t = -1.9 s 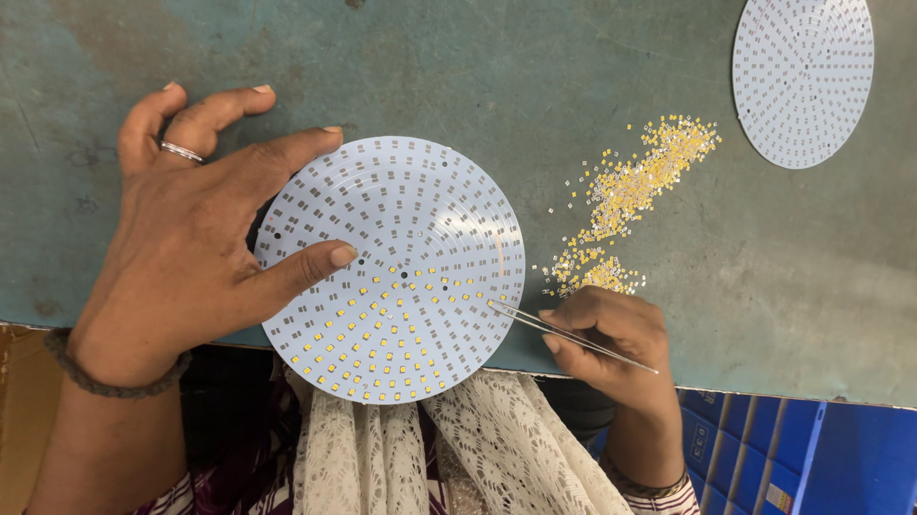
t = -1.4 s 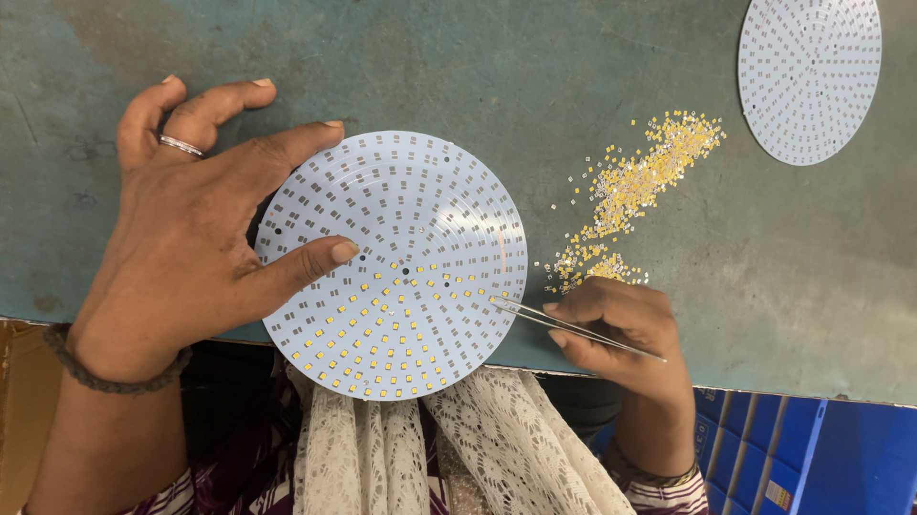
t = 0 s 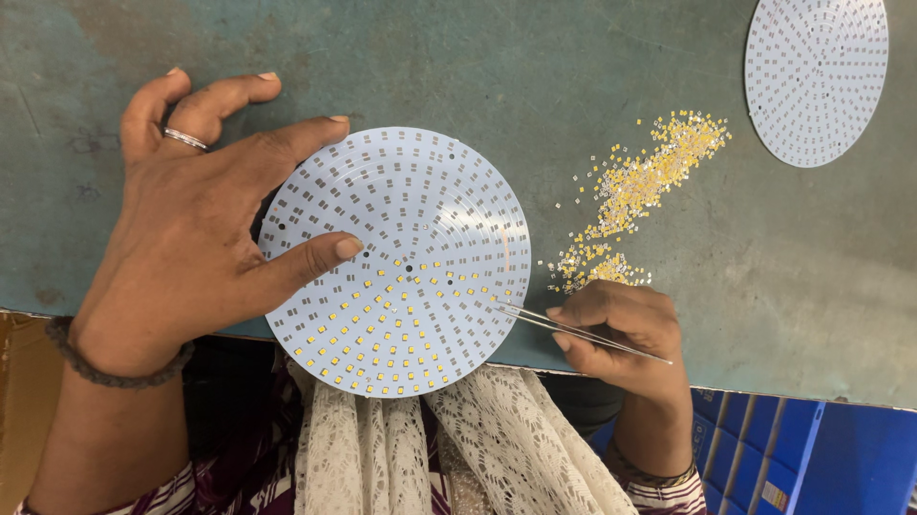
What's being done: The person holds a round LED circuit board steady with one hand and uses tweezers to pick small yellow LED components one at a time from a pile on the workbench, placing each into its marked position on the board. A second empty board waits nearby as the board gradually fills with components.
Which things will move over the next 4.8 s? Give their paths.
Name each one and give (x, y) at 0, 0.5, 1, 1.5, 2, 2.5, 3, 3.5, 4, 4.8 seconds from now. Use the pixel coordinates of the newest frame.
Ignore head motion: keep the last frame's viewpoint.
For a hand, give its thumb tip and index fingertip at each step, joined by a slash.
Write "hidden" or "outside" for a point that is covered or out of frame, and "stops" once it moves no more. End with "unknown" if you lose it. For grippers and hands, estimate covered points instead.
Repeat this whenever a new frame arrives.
metal tweezers: (585, 332) (576, 331) (580, 330) (608, 372) (602, 369) (602, 367) (593, 360) (609, 354) (609, 363) (617, 359)
small yellow LED chip: hidden hidden hidden (562, 313) (562, 313) (538, 310) (511, 322) hidden hidden hidden
left hand: (358, 250)/(335, 137) (356, 251)/(335, 136) (354, 251)/(332, 137) (348, 251)/(325, 142) (351, 255)/(323, 146) (356, 262)/(330, 152) stops
right hand: (552, 335)/(564, 320) (550, 335)/(560, 317) (559, 331)/(569, 317) (579, 354)/(595, 350) (578, 349)/(597, 349) (578, 354)/(595, 351) (564, 352)/(578, 349) (581, 342)/(593, 334) (585, 346)/(601, 343) (592, 347)/(608, 346)

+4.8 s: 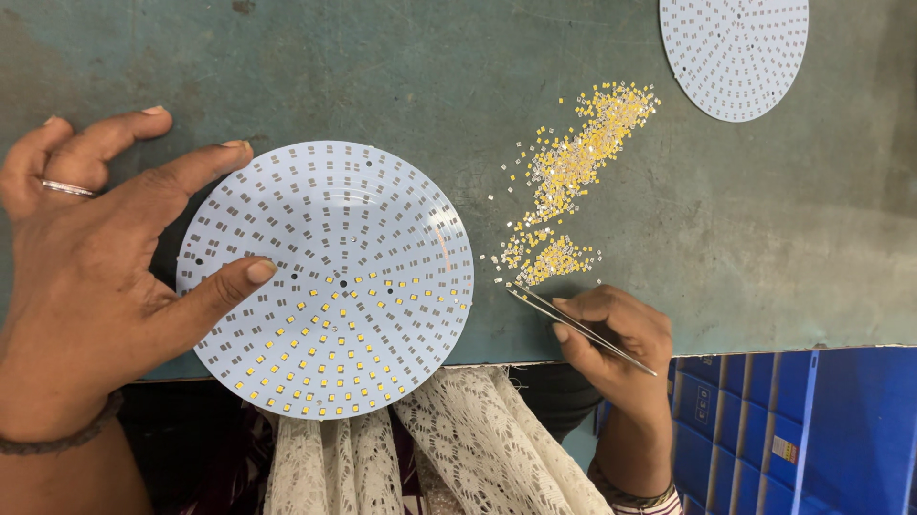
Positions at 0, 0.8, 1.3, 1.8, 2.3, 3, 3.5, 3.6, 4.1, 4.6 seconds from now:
metal tweezers: (583, 330) (559, 306) (553, 333) (555, 336) (592, 343) (588, 343) (586, 336) (585, 335) (557, 356) (561, 379)
small yellow LED chip: hidden hidden hidden hidden hidden hidden (514, 293) (513, 292) (476, 311) (493, 319)
right hand: (556, 323)/(573, 319) (532, 311)/(539, 297) (527, 332)/(543, 321) (530, 332)/(542, 322) (563, 329)/(576, 327) (555, 330)/(572, 326) (557, 327)/(570, 318) (556, 325)/(571, 317) (530, 345)/(547, 338) (533, 362)/(553, 355)

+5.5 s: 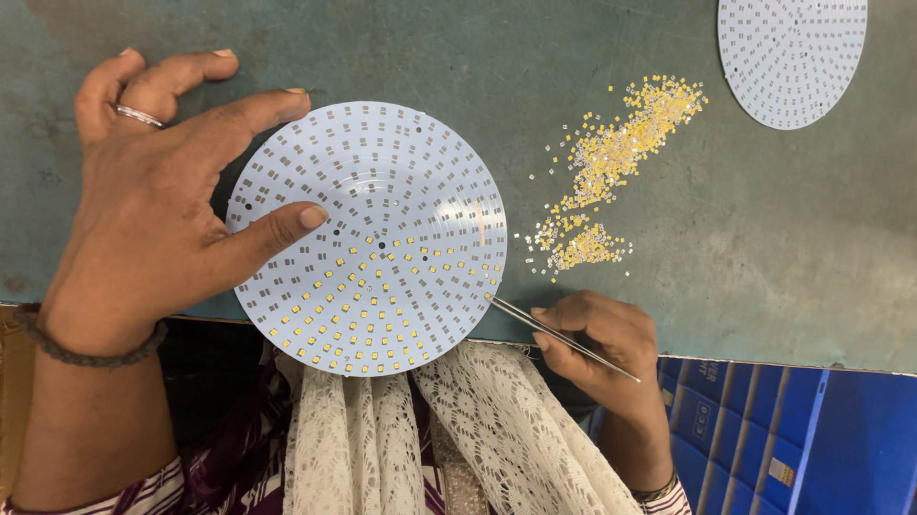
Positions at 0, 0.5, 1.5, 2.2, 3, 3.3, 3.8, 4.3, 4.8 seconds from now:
metal tweezers: (566, 339) (616, 340) (608, 338) (636, 301) (575, 348) (569, 349) (573, 348) (559, 322) (548, 317)
small yellow LED chip: hidden hidden hidden hidden (506, 288) (506, 288) (506, 288) (477, 287) (468, 281)
right hand: (539, 333)/(557, 326) (591, 331)/(606, 323) (578, 328)/(595, 323) (595, 276)/(604, 267) (550, 329)/(571, 329) (545, 333)/(565, 330) (545, 335)/(564, 328) (538, 324)/(549, 311) (522, 318)/(536, 304)

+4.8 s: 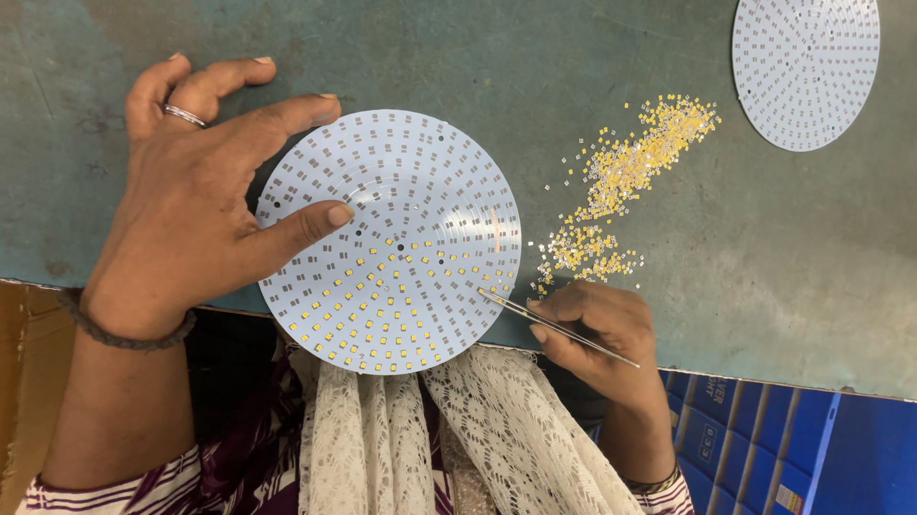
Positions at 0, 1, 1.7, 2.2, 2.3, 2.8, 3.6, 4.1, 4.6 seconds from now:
metal tweezers: (559, 328) (592, 369) (568, 363) (622, 355) (618, 358) (620, 354) (563, 348) (629, 344) (579, 371)
small yellow LED chip: hidden (520, 319) (493, 315) hidden hidden hidden hidden hidden hidden
small yellow LED chip: hidden hidden hidden hidden hidden (558, 301) (486, 304) hidden hidden
right hand: (532, 328)/(547, 315) (566, 357)/(586, 350) (537, 350)/(557, 348) (589, 338)/(604, 335) (590, 340)/(606, 338) (589, 333)/(604, 333) (530, 340)/(551, 335) (595, 316)/(608, 317) (554, 354)/(574, 352)

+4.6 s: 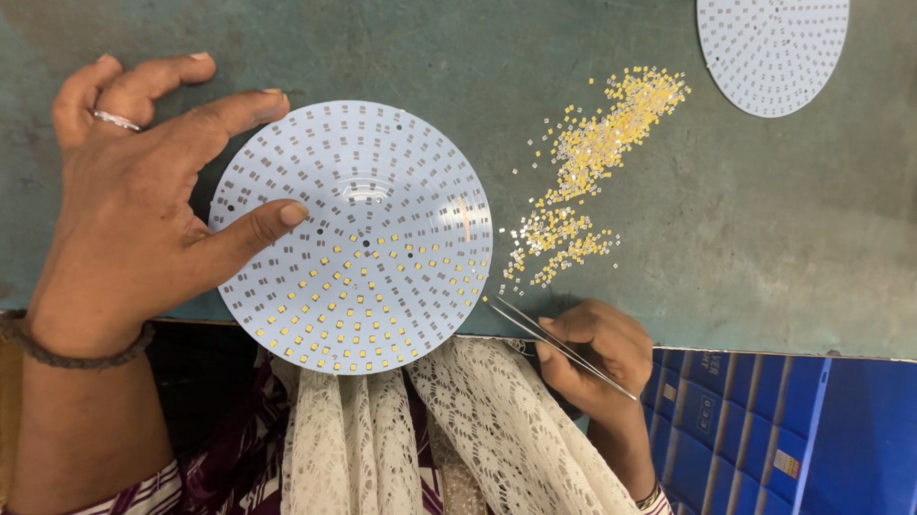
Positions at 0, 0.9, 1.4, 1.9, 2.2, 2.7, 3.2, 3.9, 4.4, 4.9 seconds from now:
metal tweezers: (563, 349) (560, 340) (538, 340) (581, 331) (575, 335) (576, 331) (534, 319) (588, 326) (578, 326) (529, 324)
small yellow LED chip: (484, 299) (489, 291) (459, 298) hidden hidden hidden hidden hidden hidden hidden
small yellow LED chip: hidden hidden hidden hidden (500, 292) (506, 286) (454, 280) hidden hidden hidden
small yellow LED chip: hidden hidden hidden hidden hidden hidden hidden (516, 279) (505, 276) (451, 285)
right hand: (538, 334)/(558, 330) (533, 329)/(552, 322) (508, 333)/(529, 325) (553, 317)/(570, 314) (549, 323)/(567, 318) (550, 319)/(570, 318) (507, 315)/(527, 310) (561, 309)/(575, 311) (551, 315)/(568, 312) (504, 316)/(520, 309)

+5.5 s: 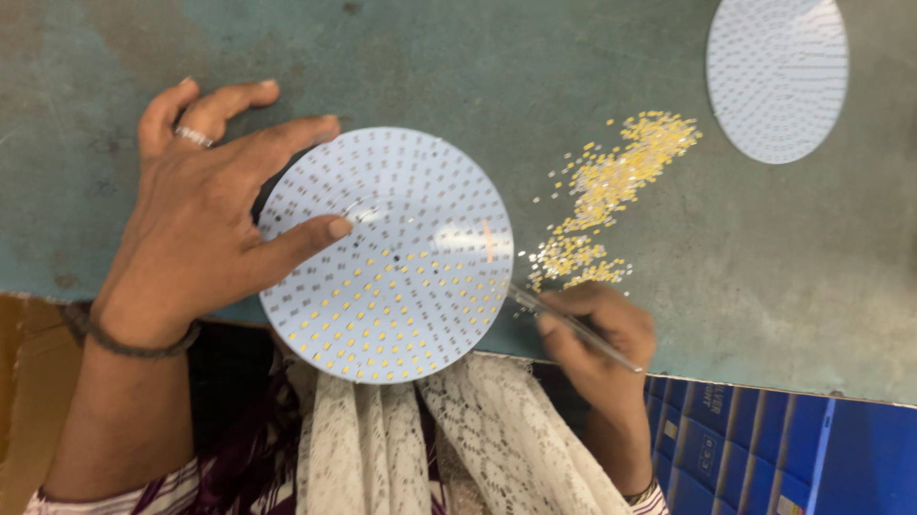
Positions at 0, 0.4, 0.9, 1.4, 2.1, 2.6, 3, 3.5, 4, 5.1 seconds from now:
metal tweezers: (575, 329) (579, 327) (583, 305) (584, 303) (542, 335) (526, 332) (559, 324) (569, 326) (554, 326) (563, 304)
small yellow LED chip: hidden hidden hidden (531, 243) (467, 291) (454, 285) hidden hidden hidden hidden
right hand: (553, 306)/(566, 301) (571, 294)/(584, 294) (561, 286)/(574, 285) (564, 283)/(578, 280) (515, 328)/(534, 325) (497, 323)/(519, 320) (535, 310)/(550, 307) (540, 310)/(551, 308) (531, 310)/(546, 311) (539, 292)/(551, 283)

